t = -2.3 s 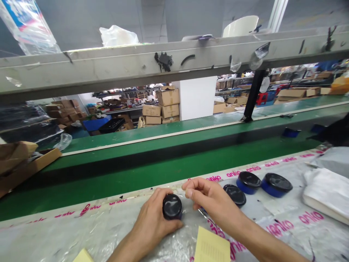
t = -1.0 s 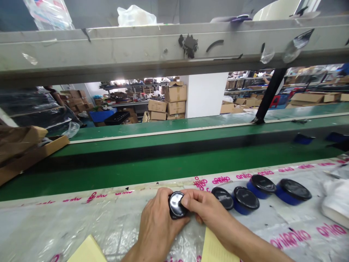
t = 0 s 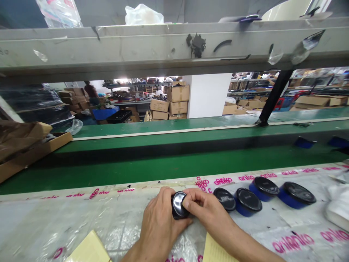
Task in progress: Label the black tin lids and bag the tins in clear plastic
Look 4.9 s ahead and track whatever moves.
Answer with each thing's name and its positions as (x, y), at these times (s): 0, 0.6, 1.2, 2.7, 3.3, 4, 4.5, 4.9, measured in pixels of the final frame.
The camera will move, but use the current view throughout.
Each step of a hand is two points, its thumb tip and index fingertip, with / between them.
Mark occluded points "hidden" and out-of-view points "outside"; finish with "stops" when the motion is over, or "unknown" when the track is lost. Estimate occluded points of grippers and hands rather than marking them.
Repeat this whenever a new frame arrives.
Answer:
left hand: (184, 216)/(176, 200) (183, 216)/(175, 201) (183, 220)/(173, 194) (182, 218)/(177, 198) (184, 218)/(179, 201) (184, 216)/(180, 199) (182, 216)/(177, 195) (181, 215)/(177, 192)
right hand: (184, 202)/(190, 210) (182, 199)/(192, 211) (184, 203)/(194, 215) (185, 202)/(190, 213) (185, 203)/(188, 214) (186, 206)/(187, 212) (186, 198)/(187, 199) (196, 194)/(188, 193)

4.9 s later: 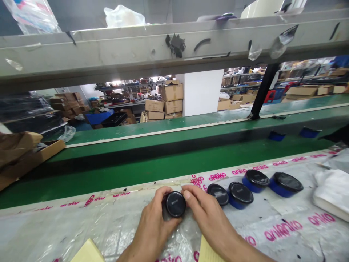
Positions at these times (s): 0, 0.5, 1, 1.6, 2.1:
blue tin with black lid: (175, 205) (172, 204) (173, 203) (183, 203) (186, 205)
left hand: (176, 215)/(171, 192) (173, 213)/(169, 186) (177, 212)/(168, 184) (177, 209)/(178, 180) (184, 213)/(181, 182)
right hand: (189, 193)/(182, 193) (171, 228)/(167, 205) (192, 221)/(181, 198) (237, 209)/(228, 193) (239, 209)/(229, 196)

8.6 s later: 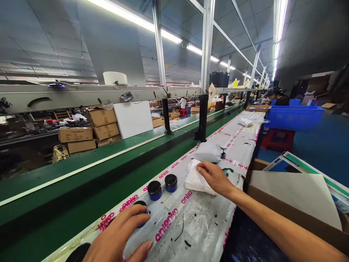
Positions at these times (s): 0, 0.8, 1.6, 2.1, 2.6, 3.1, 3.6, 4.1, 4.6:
blue tin with black lid: (79, 255) (79, 255) (79, 255) (79, 255) (79, 255) (79, 255) (79, 255) outside outside
clear plastic bag: hidden (147, 209) (105, 249) outside (61, 247) (67, 256) outside outside (61, 259)
left hand: (147, 243)/(150, 219) (137, 204)/(145, 211) (102, 233)/(101, 242) (64, 248)/(72, 255) (48, 251)/outside outside outside outside outside
right hand: (198, 167)/(197, 171) (152, 183)/(154, 183) (124, 222)/(130, 225) outside/(72, 259) (82, 226)/(89, 220) (94, 237)/(88, 247) outside outside outside

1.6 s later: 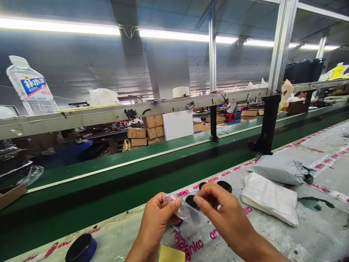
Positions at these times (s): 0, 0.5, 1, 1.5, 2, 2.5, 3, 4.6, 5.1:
blue tin with black lid: (176, 221) (176, 221) (176, 221) (176, 221) (176, 221) (148, 222) (146, 212) hidden hidden
clear plastic bag: (183, 210) (163, 206) (154, 197) (150, 207) (151, 212) (151, 217) (146, 207) (140, 213) (143, 215)
left hand: (182, 197)/(177, 205) (166, 195)/(164, 203) (150, 195)/(142, 205) (144, 211)/(145, 215) (137, 230)/(144, 232) (138, 234)/(146, 236) (145, 225)/(143, 231) (142, 240)/(137, 205) unknown
right hand: (197, 196)/(199, 202) (163, 201)/(166, 205) (165, 190)/(167, 188) (164, 203)/(161, 207) (165, 225)/(167, 225) (162, 233)/(165, 230) (157, 222)/(158, 220) (140, 231)/(139, 230) (249, 192)/(251, 190)

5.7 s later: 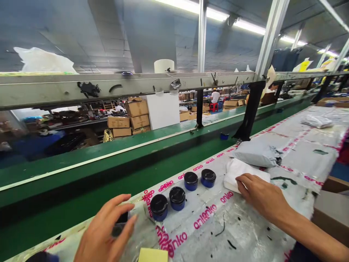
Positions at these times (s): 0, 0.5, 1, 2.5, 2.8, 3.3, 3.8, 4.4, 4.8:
clear plastic bag: hidden hidden (240, 174) (248, 176) (198, 190) (146, 179) (149, 190) (151, 193) (153, 202)
left hand: (133, 220)/(132, 207) (159, 215)/(161, 188) (160, 211)/(156, 190) (242, 181)/(234, 182) (197, 181)/(192, 181) (135, 182)/(141, 177) (129, 209)/(140, 198) (139, 213)/(143, 219) (139, 225)/(147, 230)
right hand: (238, 182)/(238, 184) (243, 182)/(243, 187) (243, 177)/(242, 181) (248, 161)/(247, 166) (197, 176)/(198, 178) (158, 180)/(153, 177) (162, 189)/(162, 193) (165, 200)/(166, 204) (170, 216)/(170, 219)

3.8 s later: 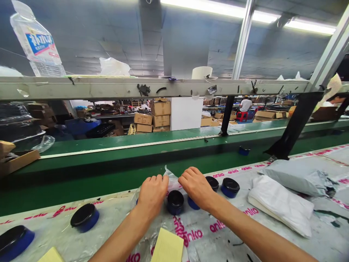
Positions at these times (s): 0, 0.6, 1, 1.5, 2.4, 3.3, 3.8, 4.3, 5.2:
blue tin with black lid: (175, 202) (175, 202) (175, 202) (175, 199) (173, 186) (168, 195) (168, 196) (171, 190) (171, 190)
clear plastic bag: (172, 180) (173, 183) (175, 191) (174, 188) (170, 181) (166, 194) (168, 190) (179, 186) (179, 186)
left hand: (154, 190)/(164, 185) (162, 196)/(165, 203) (162, 206)/(168, 213) (164, 207)/(169, 211) (166, 188)/(167, 190) (156, 184)/(160, 184) unknown
right hand: (183, 183)/(183, 186) (185, 193)/(185, 197) (188, 208)/(188, 211) (184, 208)/(184, 210) (179, 182)/(178, 185) (172, 190)/(171, 185) (177, 195)/(175, 193) (272, 199)/(270, 203) (299, 189)/(296, 194)

